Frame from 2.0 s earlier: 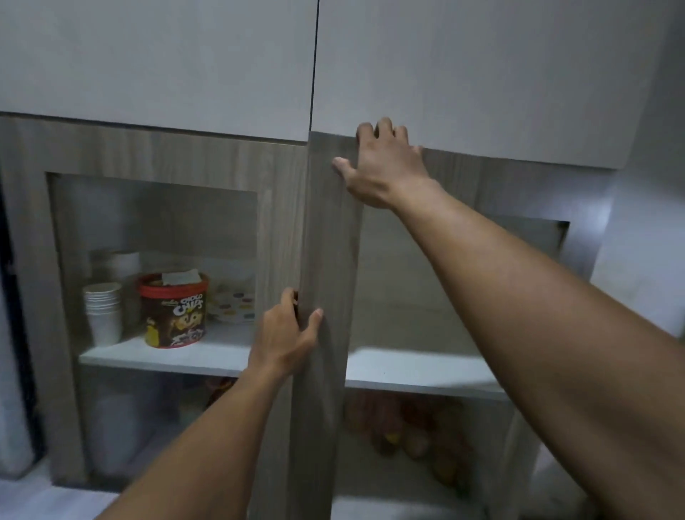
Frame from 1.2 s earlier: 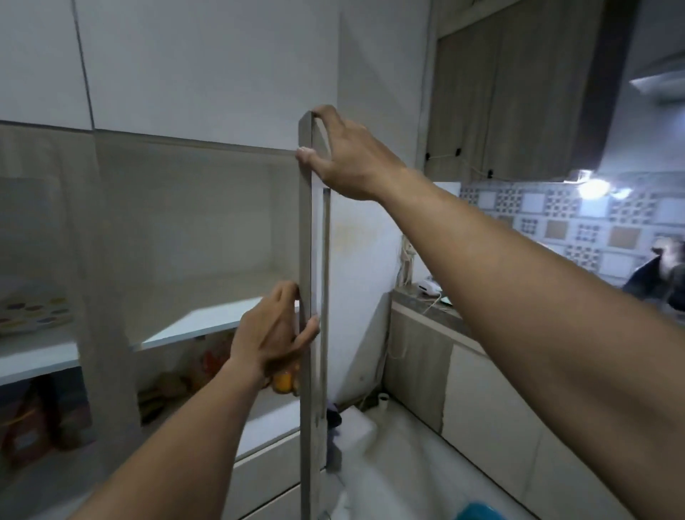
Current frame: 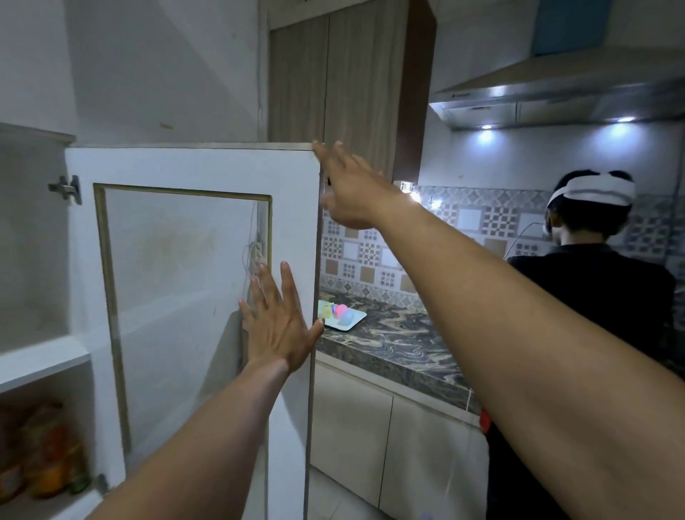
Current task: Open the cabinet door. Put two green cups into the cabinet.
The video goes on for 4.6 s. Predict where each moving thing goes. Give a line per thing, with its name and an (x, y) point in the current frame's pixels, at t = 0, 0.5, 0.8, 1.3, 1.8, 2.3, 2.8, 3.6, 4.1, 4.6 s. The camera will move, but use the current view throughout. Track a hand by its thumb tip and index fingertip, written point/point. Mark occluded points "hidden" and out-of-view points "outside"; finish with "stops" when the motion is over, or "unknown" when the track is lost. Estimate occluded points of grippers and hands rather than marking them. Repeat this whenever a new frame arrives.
wood-framed glass cabinet door: (193, 343) (205, 338) (17, 349) stops
left hand: (326, 316)/(279, 262) (333, 309)/(290, 259) (321, 297)/(286, 255) outside unknown
right hand: (325, 198)/(318, 141) (327, 211)/(327, 148) (311, 183)/(316, 128) (54, 230)/(66, 163) unknown

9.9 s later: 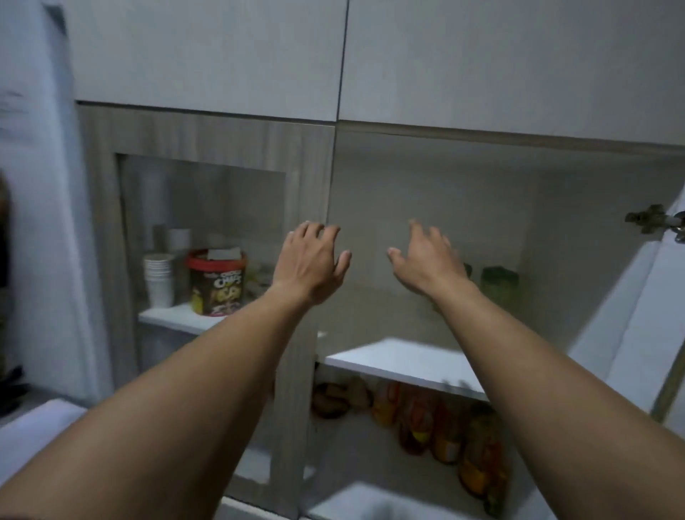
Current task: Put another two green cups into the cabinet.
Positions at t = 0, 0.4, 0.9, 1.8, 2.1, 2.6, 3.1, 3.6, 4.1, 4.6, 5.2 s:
green lidded cup: hidden outside outside outside outside outside outside outside (139, 441) (418, 416) (459, 340)
green lidded cup: hidden outside outside outside outside outside outside outside outside (267, 387) (375, 315)
left hand: (349, 251)/(333, 232) (131, 308)/(109, 276) outside outside outside outside outside outside outside (278, 376)/(275, 402) (383, 308)/(383, 323)
right hand: (392, 247)/(416, 223) (211, 283)/(242, 253) outside outside outside outside outside outside (92, 450)/(94, 467) (415, 412)/(414, 431) (461, 331)/(460, 343)

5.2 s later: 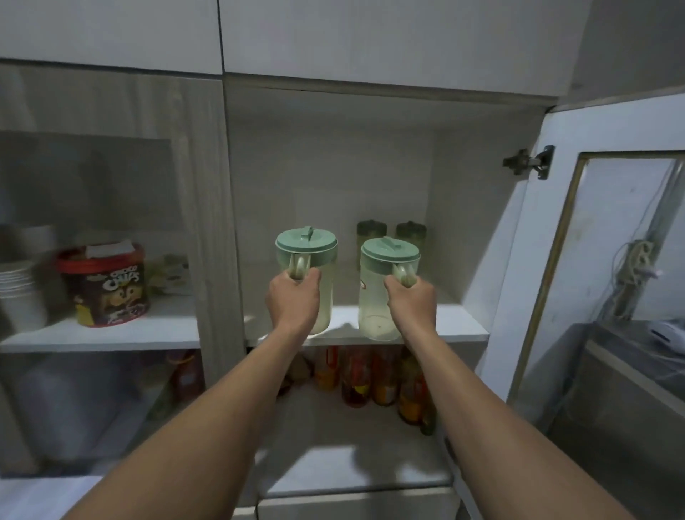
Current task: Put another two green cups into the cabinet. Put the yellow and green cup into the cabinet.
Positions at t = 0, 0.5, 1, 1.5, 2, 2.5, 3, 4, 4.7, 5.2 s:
green lidded cup: (387, 288) (364, 260) (343, 252) (337, 248) stops
green lidded cup: (307, 279) (308, 245) (308, 247) (301, 247) stops
left hand: (314, 270)/(316, 285) (312, 237)/(315, 246) (313, 238)/(311, 247) (308, 237)/(305, 246) (317, 243)/(293, 250) (328, 224)/(306, 215) (307, 215)/(292, 198) unknown
right hand: (388, 279)/(389, 290) (363, 245)/(362, 251) (343, 246)/(348, 251) (335, 240)/(338, 245) (334, 237)/(348, 241) (345, 225)/(363, 214) (324, 216)/(343, 201) unknown

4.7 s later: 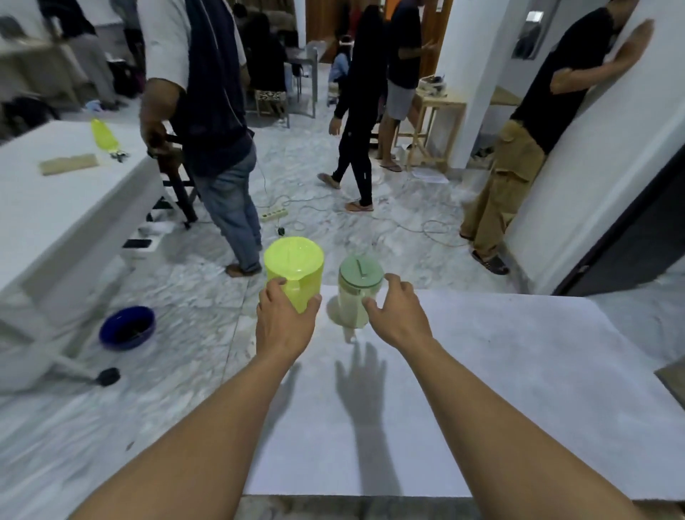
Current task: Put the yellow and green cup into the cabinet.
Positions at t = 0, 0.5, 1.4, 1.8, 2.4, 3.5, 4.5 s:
green lidded cup: (359, 289) (356, 286) (360, 287) (432, 299) outside hidden hidden
large yellow lidded cup: (294, 272) (289, 284) (292, 283) (365, 259) (657, 404) hidden hidden
left hand: (317, 295)/(284, 282) (310, 292)/(301, 303) (297, 275)/(296, 291) (358, 248)/(344, 269) outside/(663, 447) unknown
right hand: (368, 297)/(387, 278) (348, 300)/(361, 303) (357, 294)/(359, 297) (432, 302)/(431, 311) outside unknown

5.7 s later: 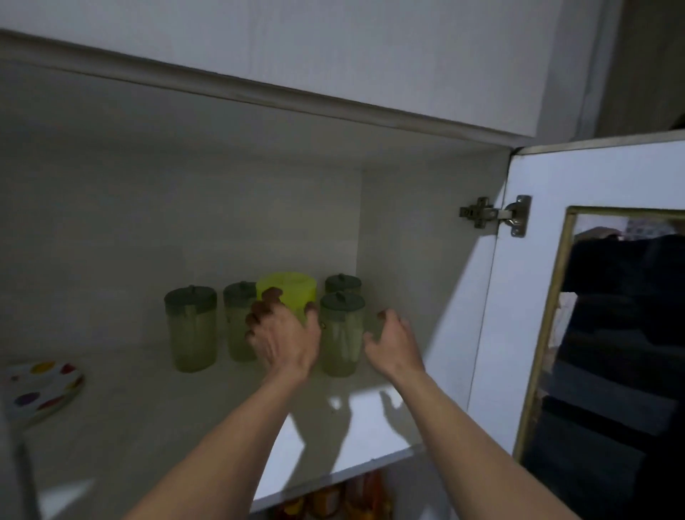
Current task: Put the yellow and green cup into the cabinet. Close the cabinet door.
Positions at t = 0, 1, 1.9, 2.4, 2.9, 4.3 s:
wood-framed glass cabinet door: (599, 365) (599, 365) hidden hidden hidden (355, 434)
left hand: (312, 308)/(277, 301) outside unknown

